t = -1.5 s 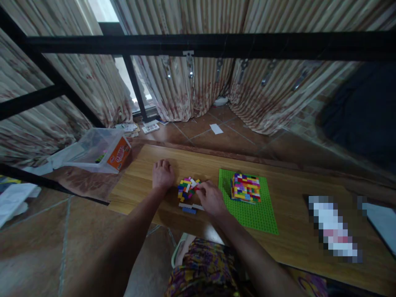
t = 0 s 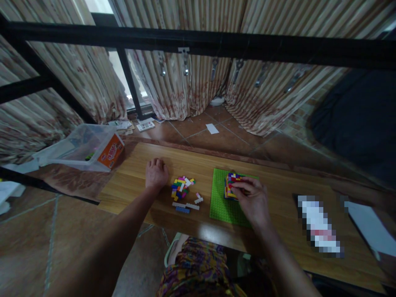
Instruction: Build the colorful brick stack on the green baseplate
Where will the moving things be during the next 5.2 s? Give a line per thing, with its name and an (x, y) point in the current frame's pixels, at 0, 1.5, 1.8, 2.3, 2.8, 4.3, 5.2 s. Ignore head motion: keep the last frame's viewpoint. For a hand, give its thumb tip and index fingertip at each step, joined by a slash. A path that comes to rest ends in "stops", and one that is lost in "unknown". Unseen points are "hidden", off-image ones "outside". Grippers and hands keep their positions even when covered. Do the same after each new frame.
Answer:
small white brick: (198, 196) (198, 196) (198, 196) (198, 196) hidden (242, 187) (237, 185)
right hand: (234, 186)/(232, 186) (240, 198)/(236, 189) (218, 216)/(212, 211) (203, 200)/(198, 196) (197, 193)/(196, 196) (240, 188)/(239, 189) (240, 183)/(237, 185)

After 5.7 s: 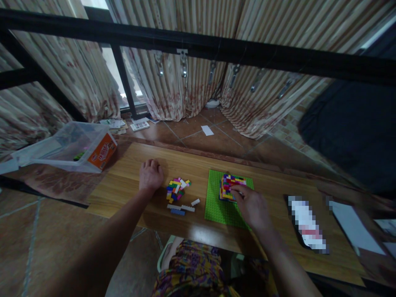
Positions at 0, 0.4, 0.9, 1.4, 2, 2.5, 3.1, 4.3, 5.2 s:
small white brick: hidden hidden hidden hidden (242, 191) (238, 194) (233, 184) hidden hidden
right hand: (233, 190)/(229, 190) (234, 189)/(229, 189) (234, 185)/(231, 188) (232, 184)/(228, 190) (243, 191)/(239, 186) (240, 195)/(240, 193) (237, 184)/(229, 183) (235, 178)/(239, 171) (223, 177)/(227, 166)

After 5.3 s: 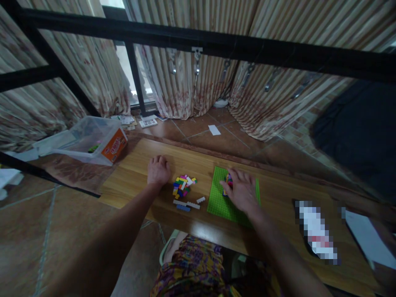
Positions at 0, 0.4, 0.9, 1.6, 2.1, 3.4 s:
small orange brick: hidden hidden hidden hidden (195, 190) (235, 212)
white rectangular brick: hidden hidden (189, 183) (193, 190) hidden (222, 211)
left hand: (167, 163)/(167, 162) (167, 164)/(167, 162) (167, 164)/(166, 162) (166, 164)/(167, 163) (166, 164)/(167, 162) (241, 220)/(236, 224)
right hand: (223, 180)/(228, 168) (225, 186)/(227, 176) (195, 185)/(189, 181) (195, 193)/(191, 185) (197, 191)/(195, 192) (240, 214)/(231, 215)

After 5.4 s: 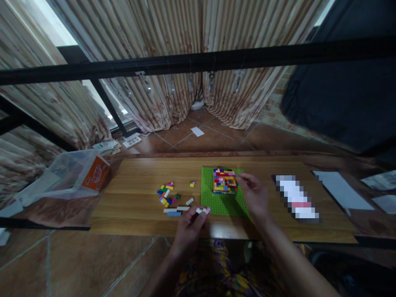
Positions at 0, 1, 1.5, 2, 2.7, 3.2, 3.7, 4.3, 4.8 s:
small orange brick: hidden (233, 196) (226, 178) (225, 179) hidden hidden hidden hidden hidden
small white brick: (205, 210) (206, 214) (201, 213) (202, 213) (203, 216) (204, 209) (214, 211) (218, 218) (230, 187)
small white brick: (202, 211) (203, 214) hidden hidden hidden (201, 209) (211, 210) (216, 216) (208, 219)
white rectangular brick: (199, 210) (200, 213) (195, 212) (196, 212) (198, 216) (197, 208) (208, 208) (214, 214) (203, 215)
left hand: (209, 211)/(208, 213) (210, 215)/(207, 217) (203, 213)/(202, 219) (204, 213)/(202, 218) (206, 216)/(204, 220) (206, 209)/(206, 212) (216, 213)/(213, 215) (217, 219)/(218, 223) (207, 218)/(207, 224)

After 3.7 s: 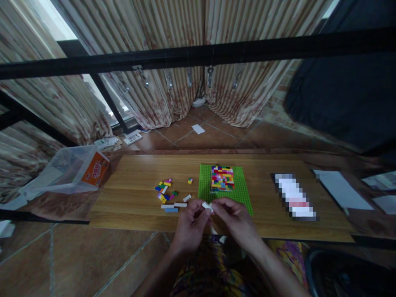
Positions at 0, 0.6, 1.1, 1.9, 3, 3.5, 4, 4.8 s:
small white brick: (210, 207) (214, 214) (228, 184) (217, 178) hidden hidden hidden hidden
small white brick: (207, 206) (212, 213) (204, 215) (196, 211) (196, 211) (195, 208) (193, 212) (222, 182)
white rectangular brick: (205, 205) (210, 210) (199, 211) (192, 207) (193, 208) (191, 206) (189, 210) (190, 210)
left hand: (212, 209)/(210, 211) (213, 215)/(214, 219) (204, 214)/(203, 220) (196, 211)/(195, 214) (195, 212)/(194, 214) (195, 209)/(193, 212) (194, 213)/(192, 215) (193, 213)/(192, 217)
right hand: (212, 205)/(211, 209) (215, 209)/(214, 216) (229, 186)/(228, 187) (218, 178)/(218, 179) (219, 180)/(217, 180) (213, 193)/(210, 190) (195, 213)/(194, 216) (224, 182)/(222, 182)

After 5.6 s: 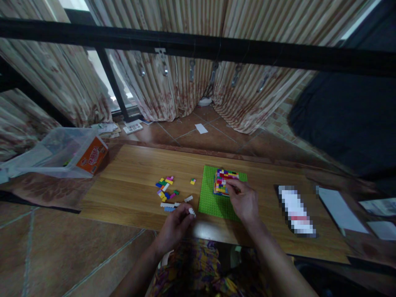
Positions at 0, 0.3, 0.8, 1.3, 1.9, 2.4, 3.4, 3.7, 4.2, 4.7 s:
white rectangular brick: (192, 211) (191, 211) (192, 211) (192, 211) (205, 215) (238, 184) (241, 180) (236, 177) hidden hidden
left hand: (194, 215)/(192, 217) (194, 216)/(193, 217) (194, 215)/(192, 217) (195, 215)/(193, 216) (209, 220)/(208, 220) (197, 214)/(197, 213) (195, 216)/(197, 215) (195, 216)/(197, 215) (196, 218)/(198, 217) (177, 213)/(180, 211)
right hand: (228, 184)/(225, 183) (231, 184)/(227, 182) (226, 178)/(233, 172) (233, 181)/(237, 174) (210, 222)/(204, 220) (243, 187)/(238, 187) (238, 181)/(239, 180) (236, 176)/(236, 175) (232, 178)/(232, 176) (236, 179)/(232, 179)

